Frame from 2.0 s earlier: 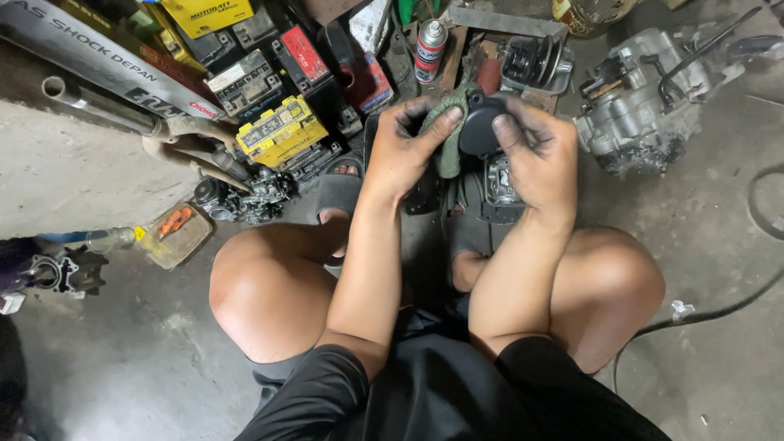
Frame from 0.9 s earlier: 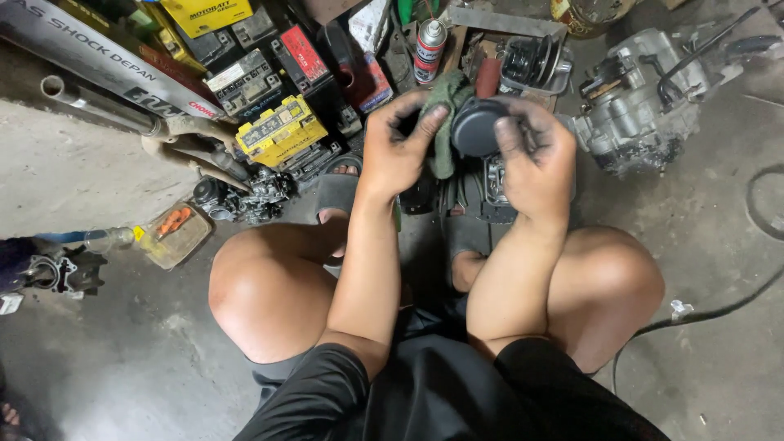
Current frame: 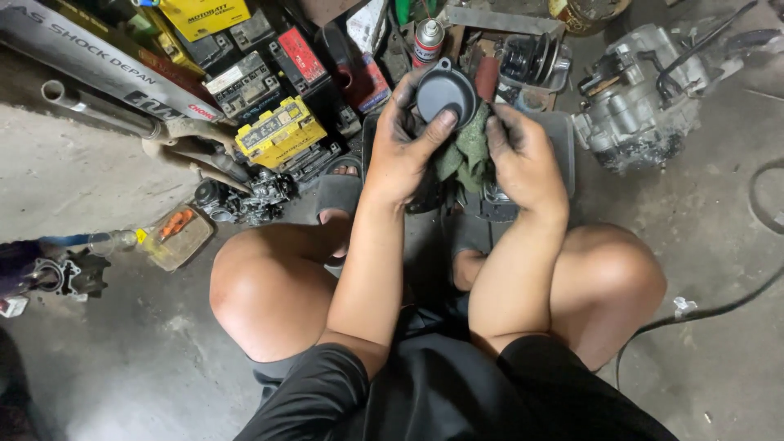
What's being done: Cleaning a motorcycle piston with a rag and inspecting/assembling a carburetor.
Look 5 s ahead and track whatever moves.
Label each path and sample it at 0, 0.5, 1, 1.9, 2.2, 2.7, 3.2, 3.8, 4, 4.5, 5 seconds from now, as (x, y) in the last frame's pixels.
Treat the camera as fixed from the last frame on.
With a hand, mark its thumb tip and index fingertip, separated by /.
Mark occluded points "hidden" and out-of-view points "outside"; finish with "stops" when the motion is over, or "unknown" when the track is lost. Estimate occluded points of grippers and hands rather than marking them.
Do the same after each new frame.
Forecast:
round black carburetor cap: (445, 97) (439, 92) (441, 80) (451, 88) (457, 90) (467, 98) (458, 89) (453, 85) (450, 71) (446, 71) (433, 67)
green cloth rag: (467, 151) (465, 114) (464, 104) (479, 96) (490, 98) (495, 107) (487, 94) (485, 90) (484, 73) (480, 69) (466, 72)
left hand: (454, 119)/(438, 71) (442, 105)/(437, 72) (427, 96)/(440, 75) (446, 102)/(451, 82) (448, 109)/(451, 87) (463, 118)/(463, 85) (455, 105)/(446, 82) (462, 96)/(456, 73) (455, 83)/(446, 59) (446, 88)/(439, 77) (437, 82)/(428, 72)
right hand: (489, 127)/(483, 112) (479, 121)/(488, 101) (478, 108)/(485, 85) (474, 114)/(490, 72) (482, 109)/(498, 85) (494, 111)/(513, 76) (487, 98)/(504, 61) (482, 88)/(488, 59) (482, 73)/(492, 51) (477, 78)/(490, 46) (456, 82)/(468, 54)

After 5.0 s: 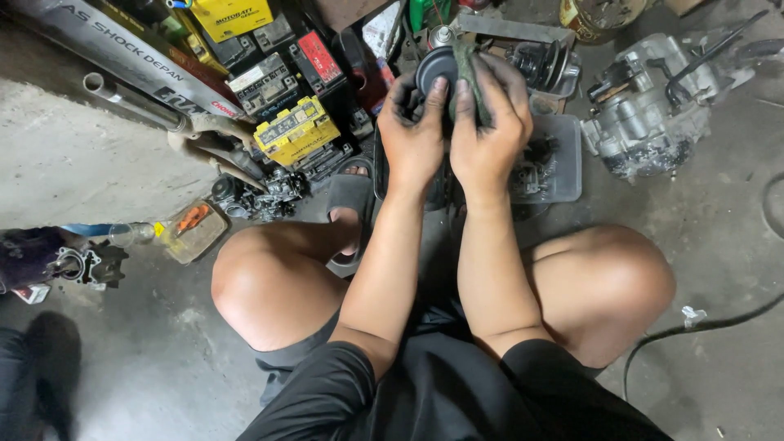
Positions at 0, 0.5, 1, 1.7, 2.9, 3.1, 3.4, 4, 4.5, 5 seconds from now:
round black carburetor cap: (437, 72) (436, 78) (431, 63) (442, 55) (433, 77) (440, 82) (430, 79) (424, 73) (426, 73) (434, 84)
green cloth rag: (469, 76) (465, 77) (457, 80) (460, 91) (456, 113) (463, 113) (449, 119) (452, 106) stops
left hand: (441, 87)/(432, 78) (443, 95)/(427, 77) (425, 76)/(419, 62) (435, 66)/(426, 47) (435, 87)/(425, 49) (440, 93)/(431, 59) (424, 83)/(419, 61) (430, 75)/(413, 50) (442, 91)/(415, 39) (416, 71)/(431, 80)
right hand: (459, 86)/(470, 59) (458, 85)/(466, 61) (465, 69)/(468, 55) (473, 56)/(473, 49) (469, 77)/(471, 70) (476, 77)/(478, 64) (460, 87)/(462, 72) (454, 94)/(465, 73) (455, 98)/(457, 77) (459, 94)/(463, 73)

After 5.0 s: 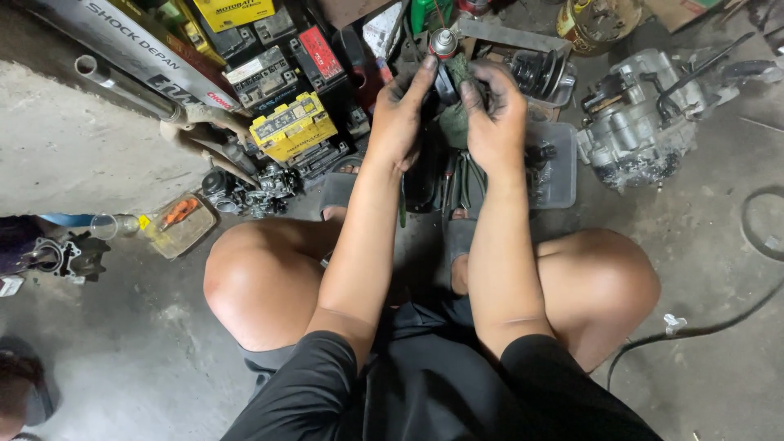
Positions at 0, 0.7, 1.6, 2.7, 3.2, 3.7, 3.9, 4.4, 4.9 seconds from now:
round black carburetor cap: (442, 81) (436, 68) (430, 68) (441, 74) (444, 77) (445, 72) (447, 74) (442, 71) (440, 78)
left hand: (426, 65)/(439, 77) (449, 81)/(430, 41) (408, 68)/(414, 52) (438, 93)/(439, 57) (436, 79)/(441, 46) (438, 93)/(440, 50) (440, 94)/(446, 46) (436, 89)/(441, 45) (424, 73)/(450, 49)
right hand: (465, 92)/(470, 72) (457, 92)/(470, 70) (462, 92)/(473, 75) (449, 112)/(462, 86) (450, 121)/(458, 71) (457, 118)/(468, 79) (445, 125)/(464, 70) (446, 119)/(458, 66) (449, 120)/(461, 73)

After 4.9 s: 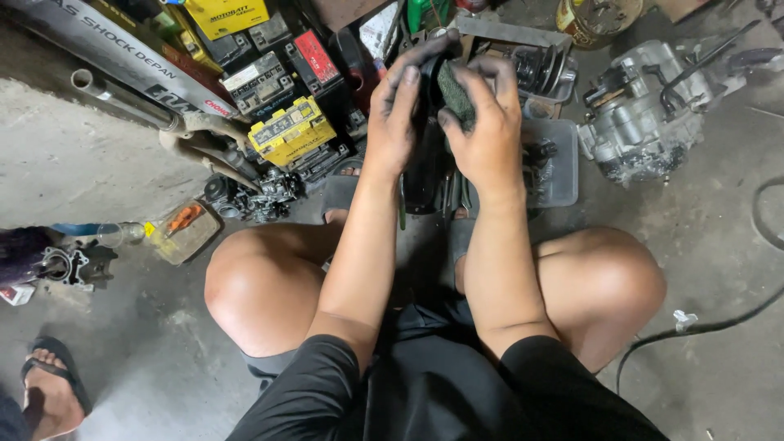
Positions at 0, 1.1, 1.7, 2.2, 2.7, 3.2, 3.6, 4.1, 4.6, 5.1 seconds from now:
round black carburetor cap: (432, 76) (431, 74) (434, 74) (445, 77) (444, 83) (433, 77) (442, 77) (445, 74) (444, 71) (451, 74)
green cloth rag: (454, 96) (451, 99) (456, 96) (468, 96) (465, 104) (468, 85) (464, 94) (461, 110) (463, 109) (465, 128)
left hand: (416, 72)/(442, 46) (434, 97)/(431, 55) (439, 94)/(434, 55) (434, 85)/(439, 51) (432, 94)/(438, 59) (408, 80)/(430, 46) (441, 102)/(436, 53) (438, 111)/(445, 54) (440, 86)/(444, 54) (446, 102)/(448, 59)
right hand: (445, 119)/(454, 70) (435, 127)/(453, 66) (450, 118)/(460, 69) (457, 115)/(469, 75) (451, 119)/(470, 98) (456, 106)/(462, 69) (458, 100)/(461, 70) (466, 100)/(469, 76) (458, 94)/(470, 76) (474, 93)/(497, 84)

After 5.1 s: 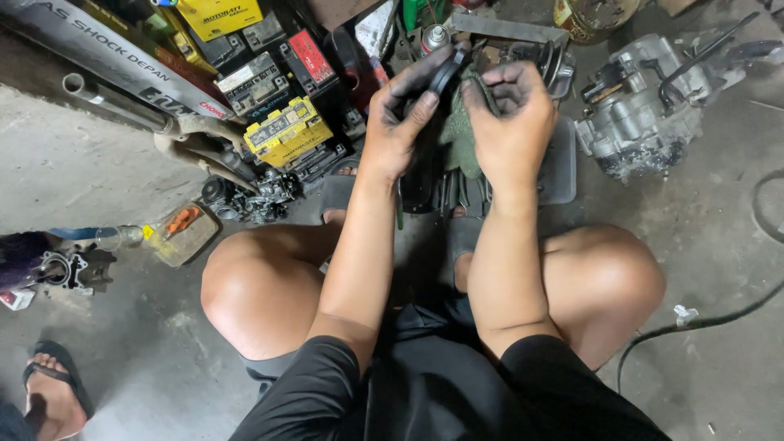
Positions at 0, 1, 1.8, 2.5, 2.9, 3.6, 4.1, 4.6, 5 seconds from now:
round black carburetor cap: (446, 72) (441, 73) (417, 66) (433, 83) (433, 78) (436, 73) (434, 79) (442, 80) (456, 90)
green cloth rag: (461, 126) (454, 113) (456, 106) (460, 100) (461, 101) (451, 143) (457, 120) (460, 117) (457, 144)
left hand: (441, 101)/(442, 57) (434, 92)/(441, 56) (395, 79)/(401, 36) (413, 78)/(433, 50) (428, 90)/(430, 52) (430, 94)/(427, 56) (420, 90)/(424, 53) (443, 99)/(444, 64) (457, 116)/(456, 71)
right hand: (469, 91)/(492, 82) (454, 96)/(461, 77) (454, 100)/(457, 80) (455, 91)/(470, 77) (450, 109)/(457, 69) (451, 123)/(441, 99) (467, 103)/(467, 70) (451, 112)/(460, 76) (472, 100)/(480, 91)

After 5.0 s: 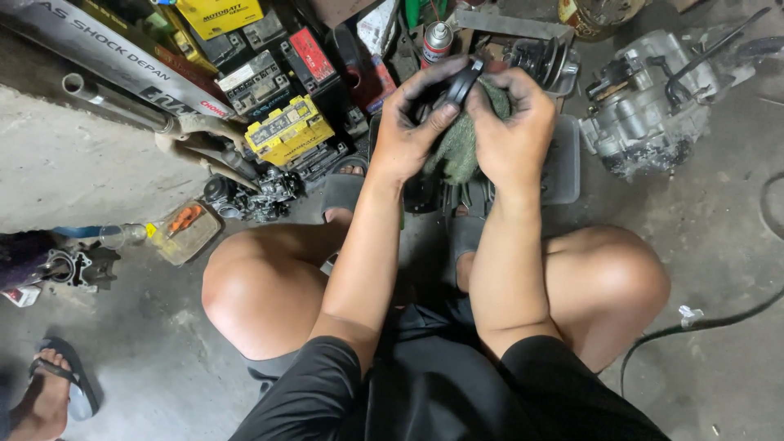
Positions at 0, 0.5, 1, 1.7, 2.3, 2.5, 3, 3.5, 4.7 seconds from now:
round black carburetor cap: (461, 86) (417, 76) (432, 74) (437, 63) (442, 74) (456, 81) (441, 80) (444, 81) (544, 155)
green cloth rag: (462, 141) (487, 108) (471, 107) (451, 120) (486, 101) (495, 107) (483, 138) hidden hidden
left hand: (462, 113)/(461, 66) (371, 70)/(416, 43) (393, 72)/(423, 43) (427, 82)/(425, 48) (460, 105)/(416, 34) (476, 109)/(426, 35) (459, 100)/(426, 47) (460, 97)/(432, 50) (530, 172)/(537, 149)
right hand: (477, 96)/(486, 87) (518, 74)/(533, 63) (465, 91)/(485, 65) (459, 114)/(447, 90) (502, 84)/(511, 58) (514, 86)/(525, 63) (495, 108)/(503, 94) (464, 133)/(463, 129) (434, 133)/(455, 111)

